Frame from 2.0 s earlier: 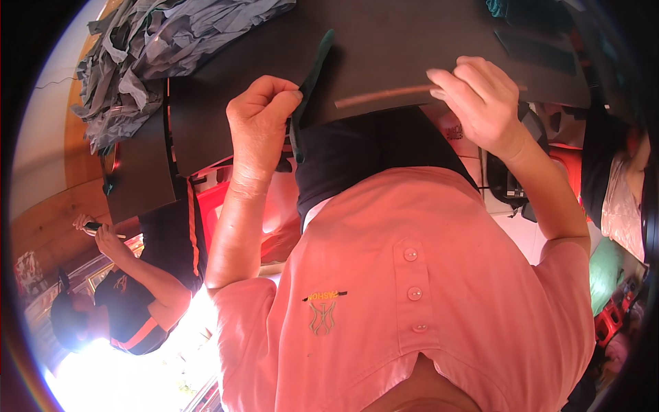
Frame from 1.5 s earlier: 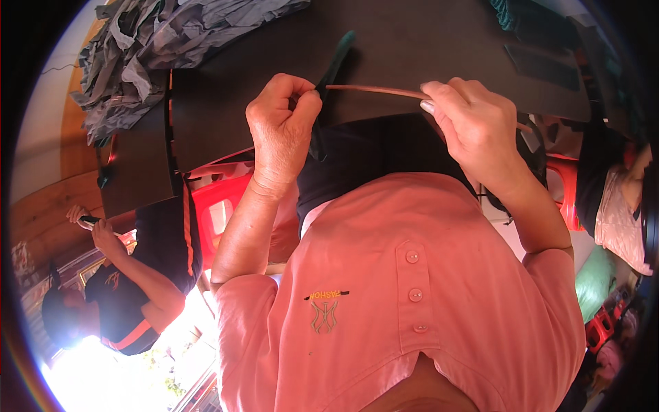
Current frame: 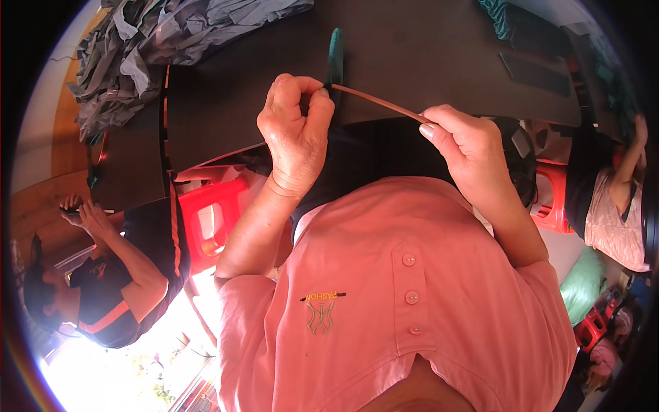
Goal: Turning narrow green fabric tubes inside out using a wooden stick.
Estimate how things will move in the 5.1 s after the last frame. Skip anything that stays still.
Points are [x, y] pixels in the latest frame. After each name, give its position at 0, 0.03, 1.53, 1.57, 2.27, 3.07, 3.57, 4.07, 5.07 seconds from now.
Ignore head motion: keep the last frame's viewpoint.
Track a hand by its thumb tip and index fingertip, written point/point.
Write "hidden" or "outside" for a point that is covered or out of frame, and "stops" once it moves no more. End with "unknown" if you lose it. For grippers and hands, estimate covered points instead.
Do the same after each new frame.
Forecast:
green fabric tube: [334, 72] [332, 72] [374, 148] [370, 146] [365, 112] [352, 107] [340, 110] [335, 114] [337, 126]
brown wooden stick: [389, 105] [390, 105] [423, 128] [419, 129] [413, 121] [413, 115] [407, 116] [406, 113] hidden
left hand: [319, 92]/[318, 95] [319, 93]/[317, 96] [346, 147]/[364, 122] [344, 145]/[361, 118] [324, 116]/[314, 93] [300, 108]/[314, 83] [293, 117]/[307, 95] [305, 120]/[309, 102] [307, 119]/[304, 99]
right hand: [426, 127]/[428, 126] [425, 127]/[428, 126] [424, 146]/[424, 137] [420, 144]/[420, 135] [423, 131]/[421, 129] [420, 122]/[424, 114] [414, 122]/[418, 113] [410, 122]/[413, 112] [411, 127]/[414, 123]

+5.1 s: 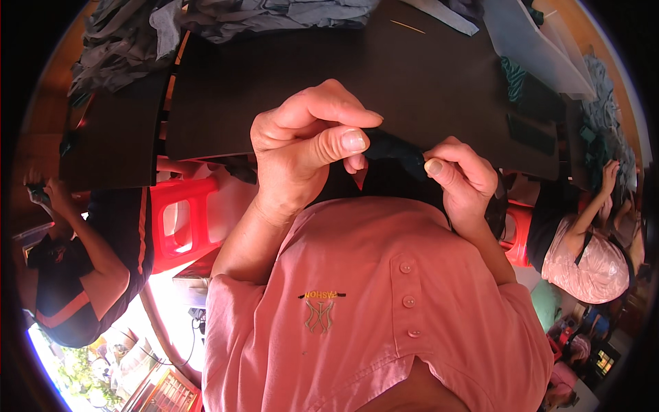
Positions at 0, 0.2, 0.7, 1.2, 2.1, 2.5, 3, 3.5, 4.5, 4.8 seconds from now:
green fabric tube: [394, 149] [394, 150] [388, 151] [393, 148] [387, 135] [386, 136] [387, 144] [383, 144] [407, 151] [368, 114]
brown wooden stick: hidden hidden hidden hidden [424, 156] [423, 158] [417, 159] [414, 158] [420, 166] [409, 137]
left hand: [365, 135]/[369, 115] [371, 135]/[371, 118] [372, 128]/[371, 110] [378, 127]/[377, 110] [355, 121]/[358, 98] [349, 114]/[357, 109] [358, 122]/[367, 119] [349, 124]/[360, 120] [381, 152]/[382, 124] [405, 181]/[428, 172]
right hand: [428, 162]/[429, 159] [422, 165]/[425, 163] [415, 165]/[415, 170] [421, 168]/[421, 171] [426, 161]/[428, 162] [425, 165]/[430, 167] [420, 165]/[424, 167] [419, 164]/[421, 166] [426, 170]/[429, 175] [425, 150]/[427, 155]

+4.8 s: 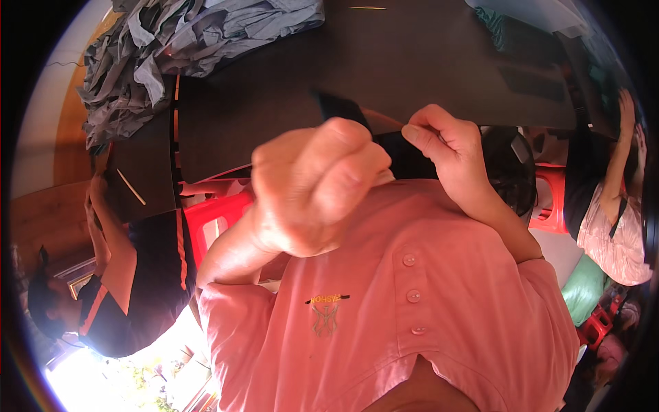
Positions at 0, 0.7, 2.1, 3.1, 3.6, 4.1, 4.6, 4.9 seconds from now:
green fabric tube: [342, 108] [400, 90] [383, 102] [380, 128] [382, 130] [381, 128] [389, 120] [371, 123]
brown wooden stick: [389, 121] [435, 116] [418, 121] [416, 134] [416, 134] [415, 133] [424, 128] [415, 131]
left hand: [372, 169]/[380, 156] [391, 129]/[379, 108] [325, 89]/[332, 54] [360, 118]/[349, 72] [377, 141]/[358, 63] [381, 138]/[360, 59] [345, 122]/[313, 67] [334, 121]/[345, 102]
right hand: [408, 130]/[413, 135] [438, 125]/[442, 124] [427, 131]/[431, 128] [418, 140]/[422, 134] [413, 145]/[414, 142] [418, 141]/[423, 136] [422, 136]/[435, 131] [420, 137]/[425, 130]

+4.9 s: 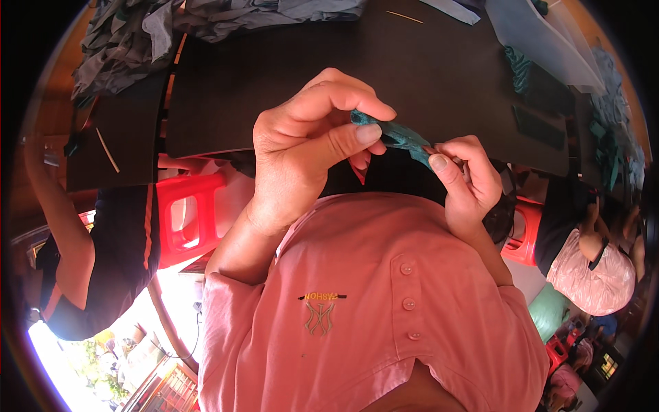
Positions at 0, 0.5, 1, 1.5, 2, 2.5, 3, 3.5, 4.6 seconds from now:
green fabric tube: [397, 135] [400, 133] [396, 146] [394, 153] [395, 154] [403, 149] [412, 124] [401, 130] [399, 133]
brown wooden stick: [430, 150] [431, 150] hidden hidden hidden hidden [452, 150] [439, 153] [430, 152]
left hand: [373, 125]/[387, 108] [356, 116]/[383, 101] [364, 134]/[369, 108] [367, 138]/[373, 112] [384, 141]/[378, 88] [402, 142]/[396, 84] [391, 128]/[385, 92] [375, 119]/[384, 98] [365, 118]/[373, 93]
right hand: [434, 157]/[441, 152] [435, 157]/[435, 153] [426, 162]/[427, 161] [422, 164]/[425, 160] [421, 162]/[425, 163] [428, 157]/[433, 160] [447, 153]/[460, 151] [437, 159]/[446, 155] [432, 159]/[436, 156]

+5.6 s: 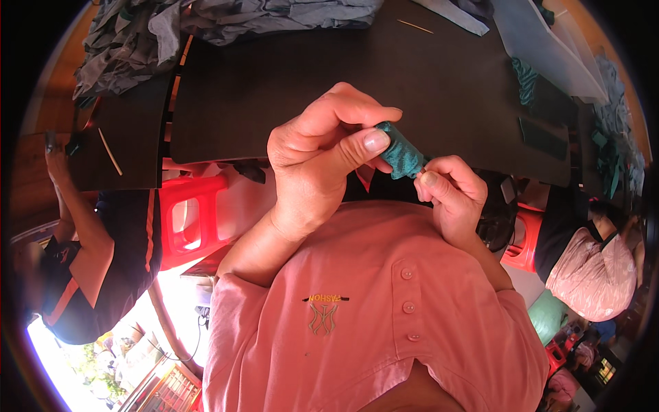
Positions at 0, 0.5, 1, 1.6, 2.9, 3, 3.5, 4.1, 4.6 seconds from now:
green fabric tube: [401, 151] [401, 149] [412, 152] [412, 151] [409, 142] [416, 143] [439, 111] stops
brown wooden stick: [421, 173] [417, 176] [427, 174] [439, 172] [416, 119] [421, 78] [507, 126] [471, 158] [487, 160]
left hand: [384, 136]/[387, 117] [392, 127]/[395, 116] [399, 141]/[395, 139] [392, 145]/[388, 153] [416, 138]/[418, 130] [427, 145]/[429, 123] [393, 126]/[395, 87] [379, 187]/[400, 122] [336, 178]/[339, 150]
right hand: [424, 175]/[425, 176] [423, 175]/[425, 180] [439, 170]/[444, 169] [442, 176]/[444, 181] [443, 157]/[455, 142] [442, 145]/[451, 132] [505, 138]/[513, 139] [464, 158]/[486, 125] [473, 158]/[491, 123]

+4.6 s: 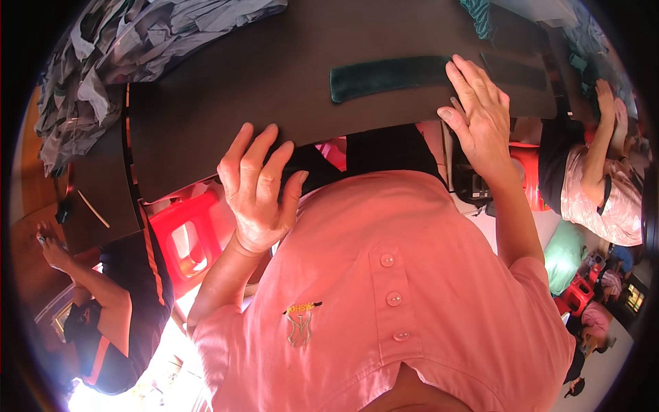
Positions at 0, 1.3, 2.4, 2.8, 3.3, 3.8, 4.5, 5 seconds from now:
green fabric tube: [391, 74] [392, 71] [421, 121] [423, 123] [419, 119] [410, 124] [452, 87] [449, 99]
brown wooden stick: [457, 107] [480, 188] [517, 130] [528, 140] [534, 120] [531, 134] [497, 33] [481, 38]
left hand: [297, 171]/[288, 143] [421, 101]/[436, 77] [447, 134]/[452, 121] [443, 126]/[449, 120] [440, 108]/[445, 98] [426, 104]/[433, 96] [444, 122]/[441, 147] [457, 150]/[430, 181]
right hand: [441, 108]/[451, 66] [466, 163]/[470, 155] [455, 145]/[463, 136] [452, 140]/[465, 140] [448, 128]/[459, 129] [441, 133]/[453, 133] [481, 37]/[499, 46] [473, 51]/[489, 61]

